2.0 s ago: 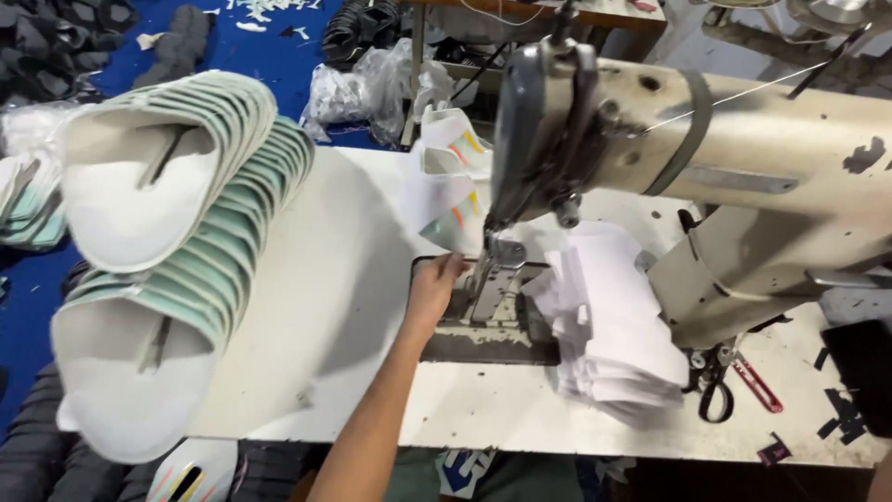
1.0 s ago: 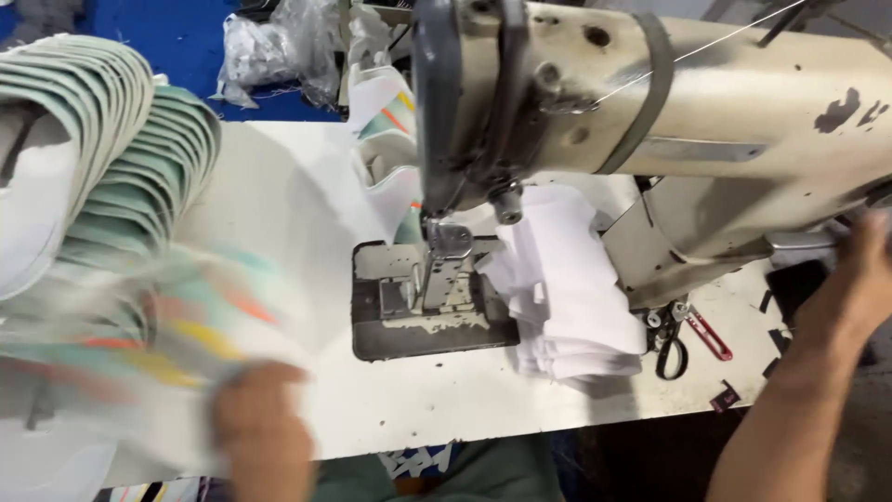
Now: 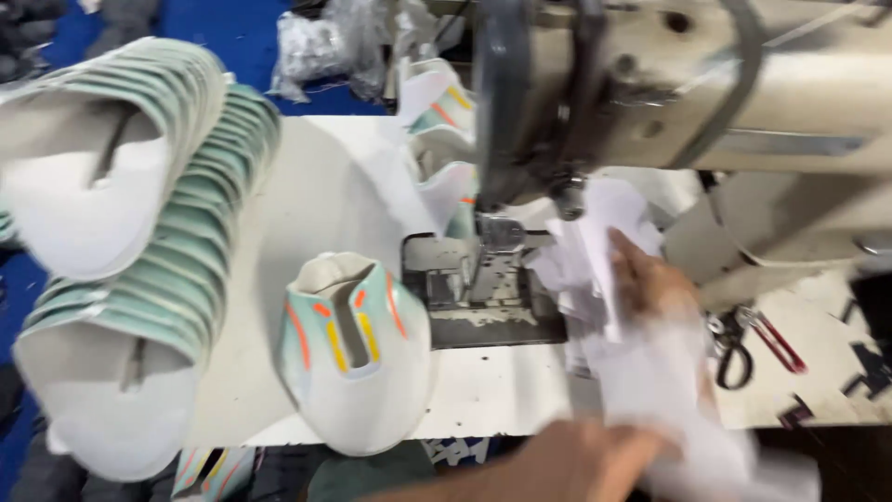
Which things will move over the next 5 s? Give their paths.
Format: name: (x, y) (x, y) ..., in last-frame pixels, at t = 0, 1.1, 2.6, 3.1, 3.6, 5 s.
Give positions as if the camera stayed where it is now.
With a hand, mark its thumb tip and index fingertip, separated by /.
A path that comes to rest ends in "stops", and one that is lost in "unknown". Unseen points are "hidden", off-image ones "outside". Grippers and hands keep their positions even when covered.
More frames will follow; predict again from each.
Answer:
white and mint shoe upper: (355, 353) (336, 337) (402, 231) (406, 227) (399, 212) (378, 253)
white fabric lining piece: (669, 390) (382, 439) (420, 324) (406, 343) (393, 337) (442, 345)
left hand: (603, 445)/(627, 419) (369, 427)/(365, 413) (421, 288)/(419, 259) (428, 290)/(433, 284) (419, 276)/(421, 268) (438, 311)/(424, 280)
right hand: (629, 281)/(634, 262) (421, 411)/(418, 381) (471, 279)/(503, 244) unknown

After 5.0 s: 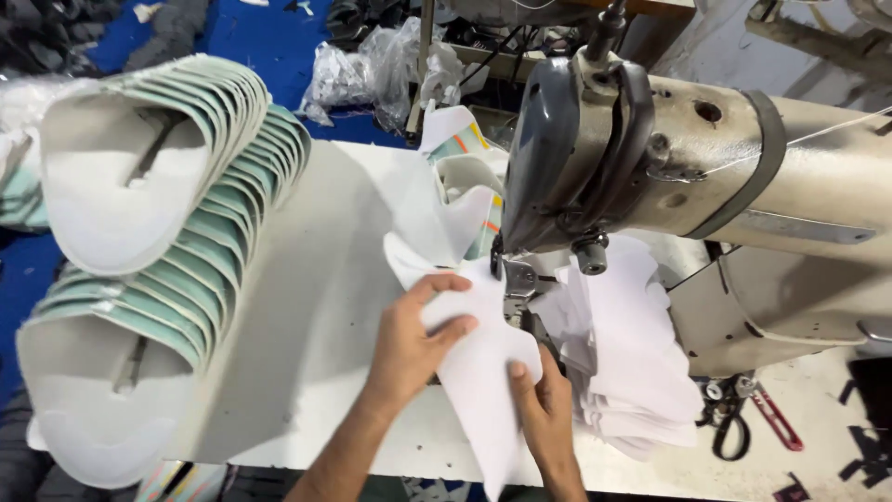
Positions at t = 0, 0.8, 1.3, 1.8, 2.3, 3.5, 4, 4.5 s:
white and mint shoe upper: (439, 258) (455, 304) (460, 315) (459, 298) (436, 257) (413, 267) (410, 273) (418, 318)
white fabric lining piece: (481, 356) (477, 318) (482, 323) (482, 323) (452, 272) (468, 290) (468, 285) (464, 293)
left hand: (478, 322)/(466, 290) (493, 382)/(518, 343) (457, 362)/(491, 324) (476, 382)/(516, 350) (450, 308)/(478, 302) (465, 323)/(492, 301) (474, 329)/(497, 293) (511, 371)/(516, 347)
right hand: (518, 362)/(513, 347) (529, 384)/(526, 346) (513, 361)/(496, 363) (515, 357)/(511, 353) (456, 333)/(451, 329) (475, 328)/(469, 306) (481, 343)/(481, 313) (534, 368)/(538, 317)

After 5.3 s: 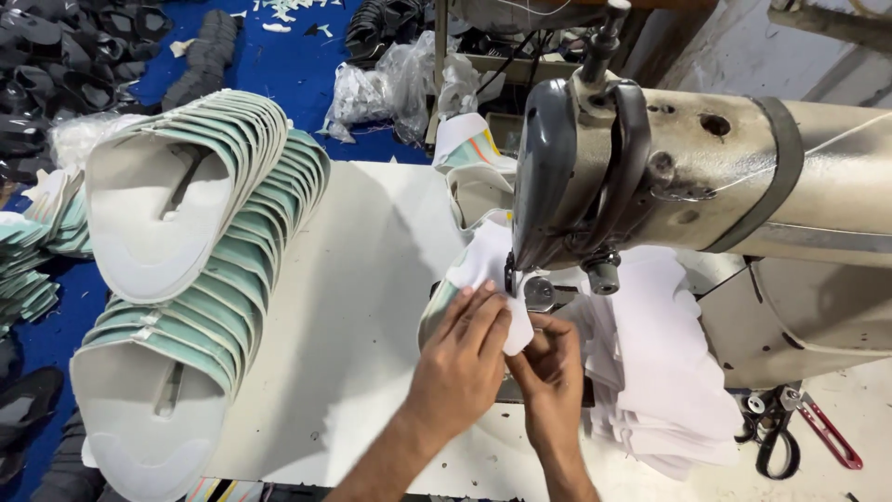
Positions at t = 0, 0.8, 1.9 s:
white and mint shoe upper: (446, 321) (440, 299) (468, 349)
white fabric lining piece: (491, 286) (489, 274) (468, 284)
right hand: (506, 351)/(529, 320) (486, 335)/(479, 333) (524, 335)/(518, 330)

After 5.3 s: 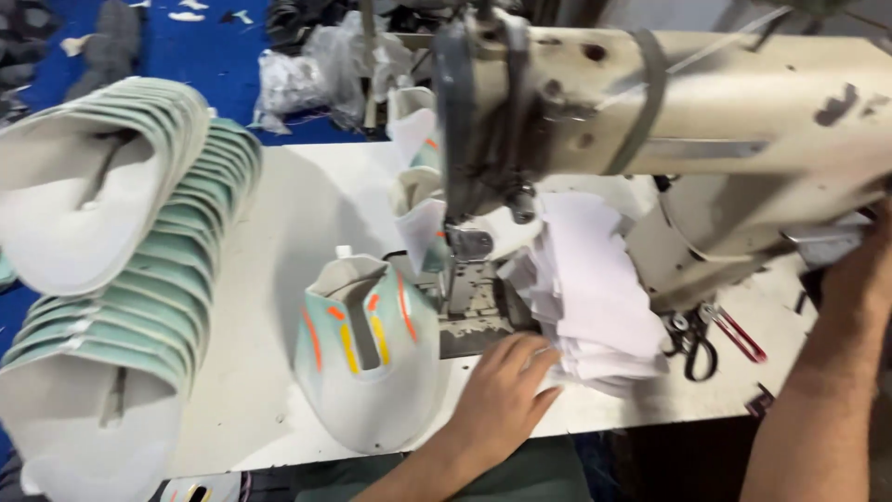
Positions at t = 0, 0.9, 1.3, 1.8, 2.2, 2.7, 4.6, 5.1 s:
white and mint shoe upper: (367, 351) (367, 351) (357, 367) (360, 346) (369, 316) (368, 315) (413, 213) (411, 218)
white fabric lining piece: (599, 276) (555, 402) (426, 472) (384, 433) (385, 417) (387, 419) (397, 325) (392, 328)
left hand: (555, 393)/(554, 354) (517, 480)/(516, 450) (404, 464)/(398, 443) (364, 416)/(353, 406) (366, 408)/(362, 394) (373, 411)/(355, 390) (413, 277)/(417, 263) (411, 288)/(414, 270)
right hand: (878, 189)/(877, 161) (578, 421)/(571, 394) (408, 351)/(379, 334) (401, 416)/(395, 393) (413, 405)/(405, 368) (411, 383)/(398, 374) (818, 291)/(827, 281) (784, 307)/(790, 303)

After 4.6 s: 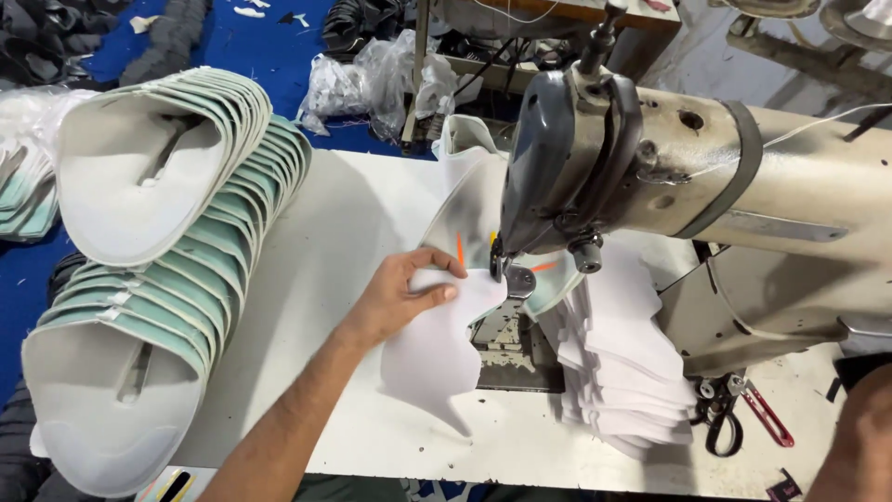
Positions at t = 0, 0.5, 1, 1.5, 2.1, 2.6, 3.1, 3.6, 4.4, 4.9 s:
white and mint shoe upper: (471, 230) (467, 234) (449, 238) (438, 279) (458, 307) (454, 301) (460, 294) (449, 272) (402, 269) (410, 273)
white fabric lining piece: (436, 342) (431, 344) (457, 331) (486, 348) (480, 335) (480, 345) (481, 325) (472, 290) (466, 297) (474, 291)
left hand: (455, 293)/(460, 279) (452, 305)/(456, 286) (467, 301)/(454, 283) (477, 313)/(464, 298) (491, 382)/(517, 347) (487, 403)/(516, 366) (491, 365)/(510, 340) (477, 336)/(490, 310) (458, 325)/(487, 305) (472, 312)/(497, 292)
right hand: (850, 354)/(859, 346) (818, 368)/(825, 364) (501, 364)/(481, 356) (514, 371)/(523, 353) (545, 374)/(520, 369) (509, 376)/(503, 365) (504, 354)/(499, 348) (466, 335)/(460, 322) (476, 309)/(465, 297) (466, 308)/(459, 293)

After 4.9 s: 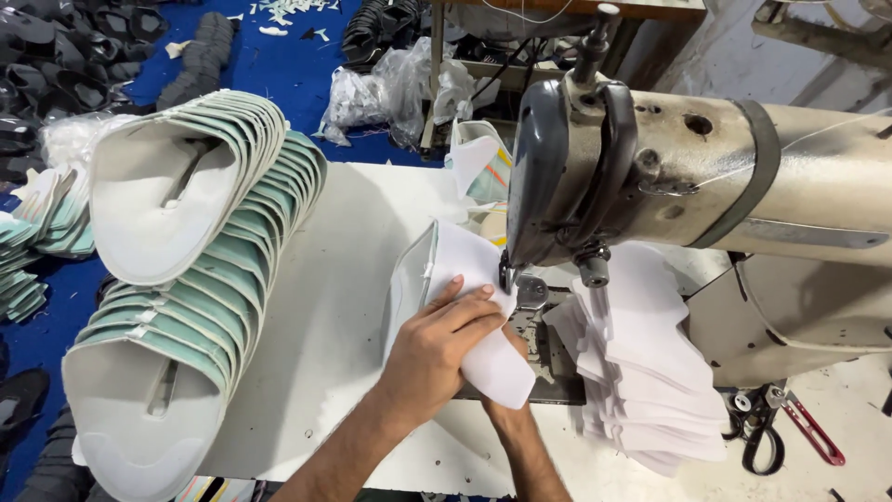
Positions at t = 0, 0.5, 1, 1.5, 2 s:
white and mint shoe upper: (418, 293) (404, 308) (432, 347) (443, 325) (439, 324)
white fabric lining piece: (481, 310) (471, 311) (479, 312) (478, 290) (476, 272)
left hand: (474, 338)/(498, 316) (476, 346)/(494, 318) (522, 369)/(525, 340) (507, 354)/(509, 316) (507, 336)/(506, 317)
right hand: (479, 325)/(471, 308) (485, 376)/(493, 343) (534, 359)/(541, 322) (503, 333)/(531, 314) (481, 362)/(474, 349)

